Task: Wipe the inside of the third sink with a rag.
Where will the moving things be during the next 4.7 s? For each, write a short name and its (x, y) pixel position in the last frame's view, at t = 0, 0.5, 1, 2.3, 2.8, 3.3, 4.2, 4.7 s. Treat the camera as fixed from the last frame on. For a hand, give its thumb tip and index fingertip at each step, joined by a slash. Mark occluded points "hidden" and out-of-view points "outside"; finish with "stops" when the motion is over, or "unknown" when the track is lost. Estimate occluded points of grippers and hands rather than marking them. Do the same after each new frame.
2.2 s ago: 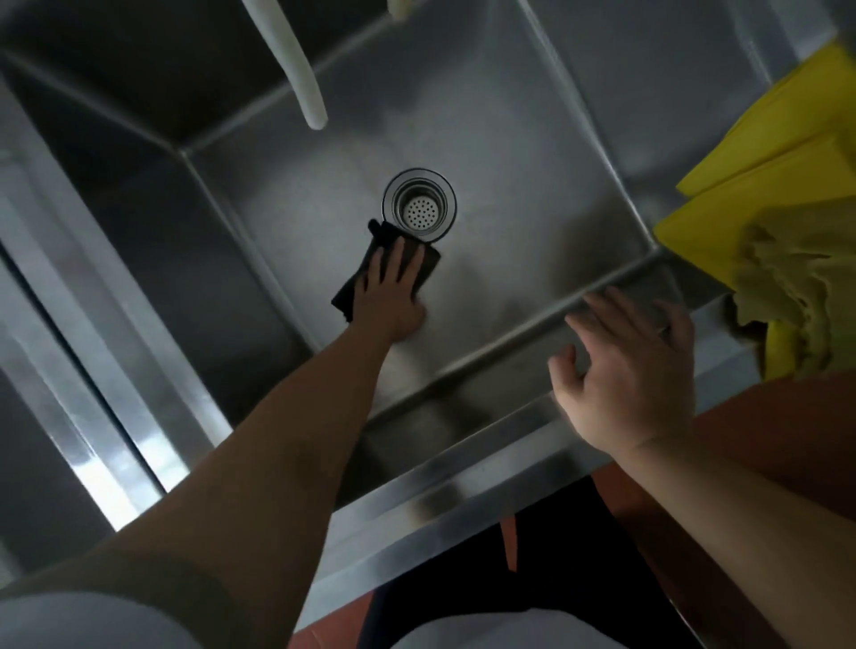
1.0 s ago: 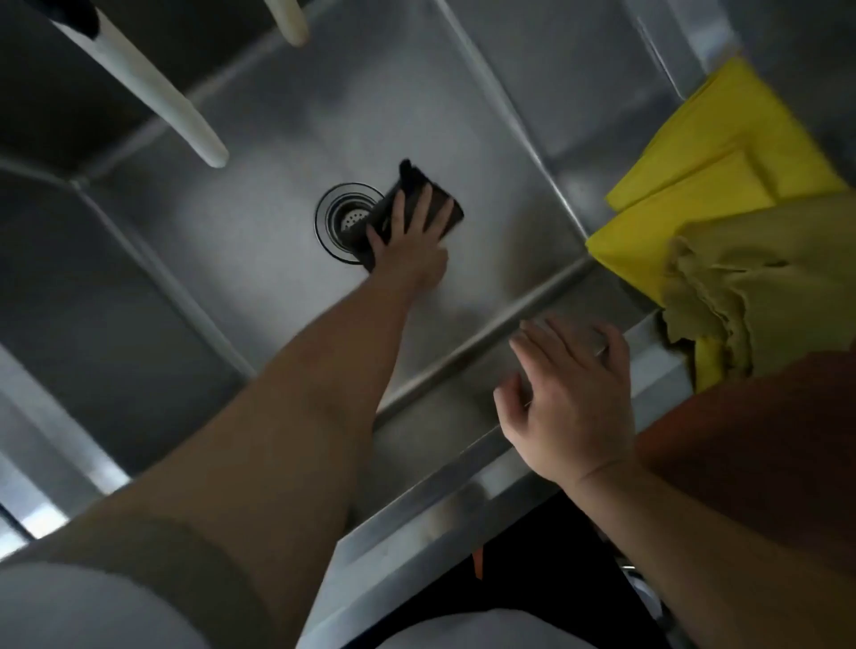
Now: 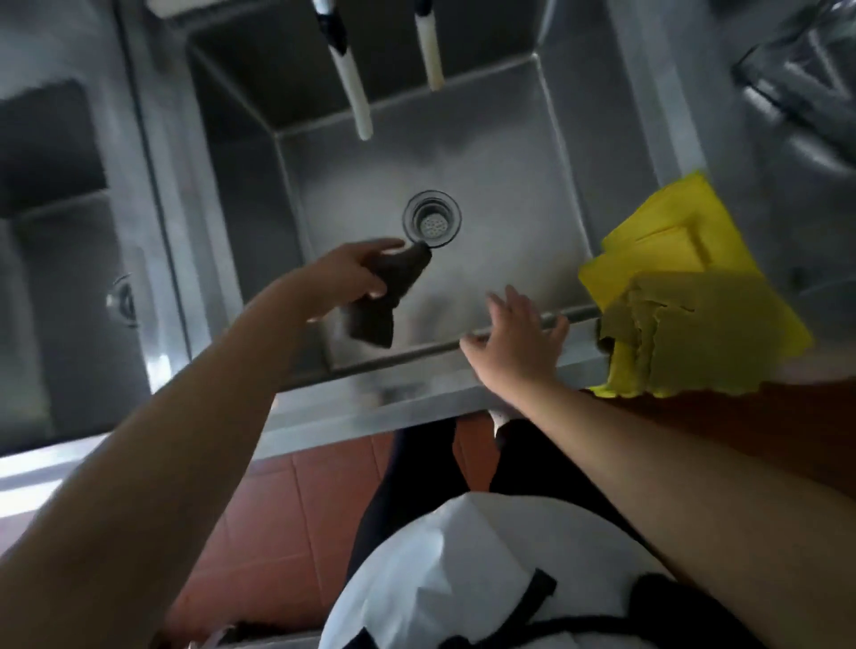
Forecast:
dark gray rag: (384, 288) (423, 396) (494, 317) (362, 386) (206, 295) (162, 53) (182, 473) (153, 530)
left hand: (373, 299)/(402, 254) (401, 413)/(377, 322) (419, 342)/(447, 299) (165, 465)/(125, 403) (163, 340)/(124, 307) (178, 334)/(158, 305) (154, 508)/(91, 402) (75, 527)/(57, 497)
right hand: (469, 331)/(488, 297) (427, 367)/(415, 358) (545, 336)/(521, 316) (355, 408)/(346, 371) (206, 323)/(196, 285) (159, 73)/(162, 45) (194, 443)/(176, 449) (260, 527)/(238, 510)

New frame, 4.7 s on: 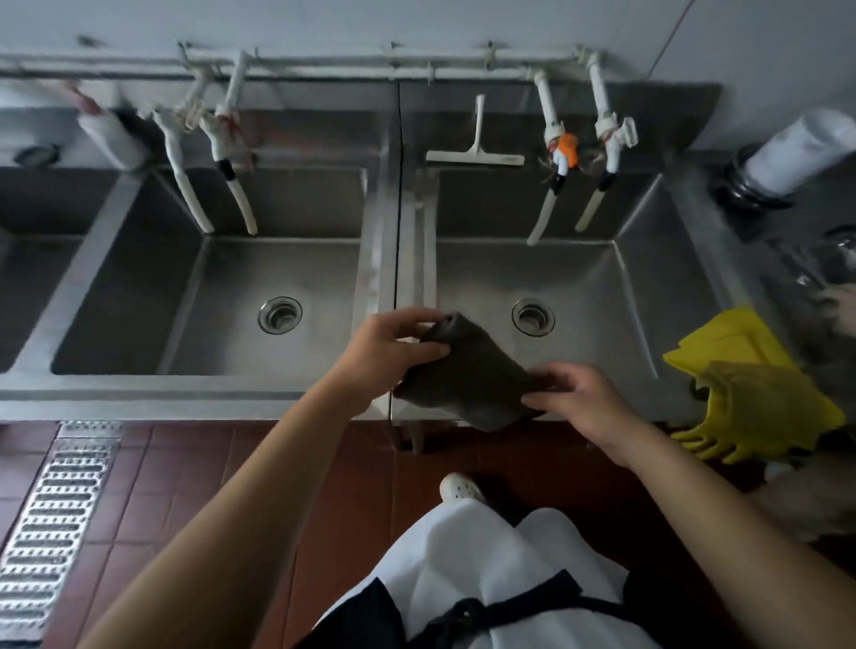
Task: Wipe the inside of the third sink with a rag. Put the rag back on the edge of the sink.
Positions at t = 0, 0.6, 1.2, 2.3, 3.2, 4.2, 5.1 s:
dark gray rag: (468, 375) (202, 428) outside outside outside outside hidden
left hand: (444, 347)/(453, 321) (134, 486)/(108, 471) outside outside outside outside outside
right hand: (522, 402)/(518, 380) (239, 386)/(224, 372) outside outside outside outside outside

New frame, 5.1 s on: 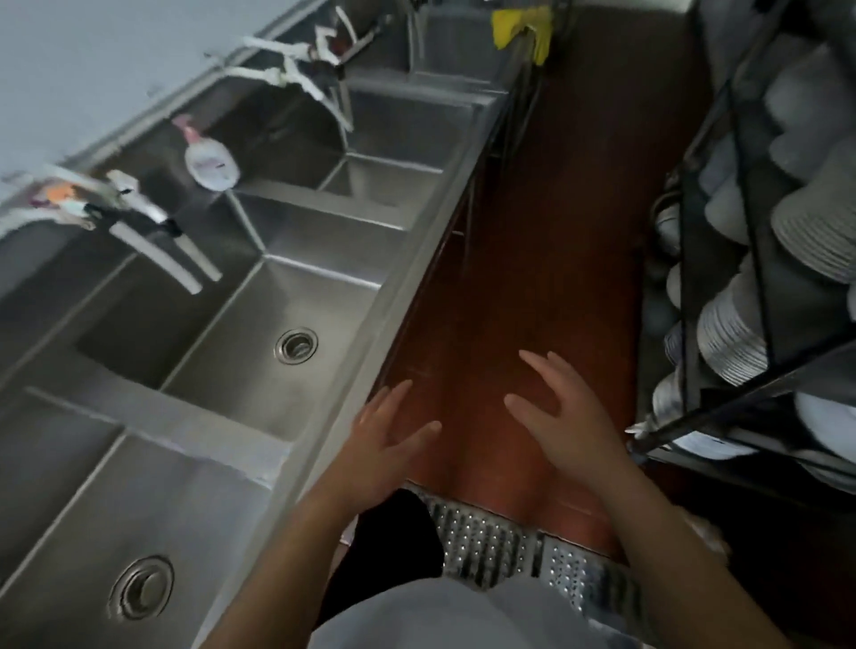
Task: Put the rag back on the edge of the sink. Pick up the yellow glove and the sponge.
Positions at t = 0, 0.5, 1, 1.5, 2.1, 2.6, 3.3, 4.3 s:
left hand: (441, 418)/(413, 372) (513, 174)/(494, 161) (560, 96)/(544, 90) (560, 31)/(547, 27) outside/(521, 7) outside/(523, 14) (534, 15)/(526, 17) outside/(520, 1)
right hand: (506, 393)/(517, 345) (552, 175)/(568, 158) (609, 86)/(621, 88) (596, 14)/(598, 9) outside (540, 0)/(531, 6) (534, 4)/(534, 7) outside

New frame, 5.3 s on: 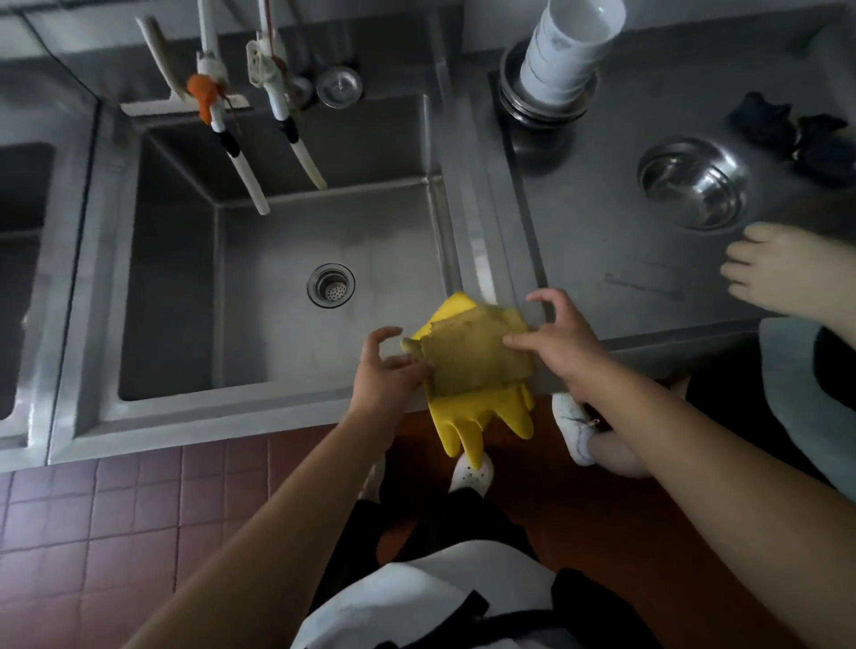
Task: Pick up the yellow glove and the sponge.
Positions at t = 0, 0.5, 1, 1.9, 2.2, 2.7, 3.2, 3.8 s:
yellow rubber gloves with sponge cloth: (471, 364) (218, 370) outside outside outside outside outside outside
left hand: (431, 366)/(402, 332) (131, 421)/(100, 354) outside outside outside outside outside outside
right hand: (503, 336)/(521, 296) (208, 375)/(169, 333) outside outside outside outside outside outside

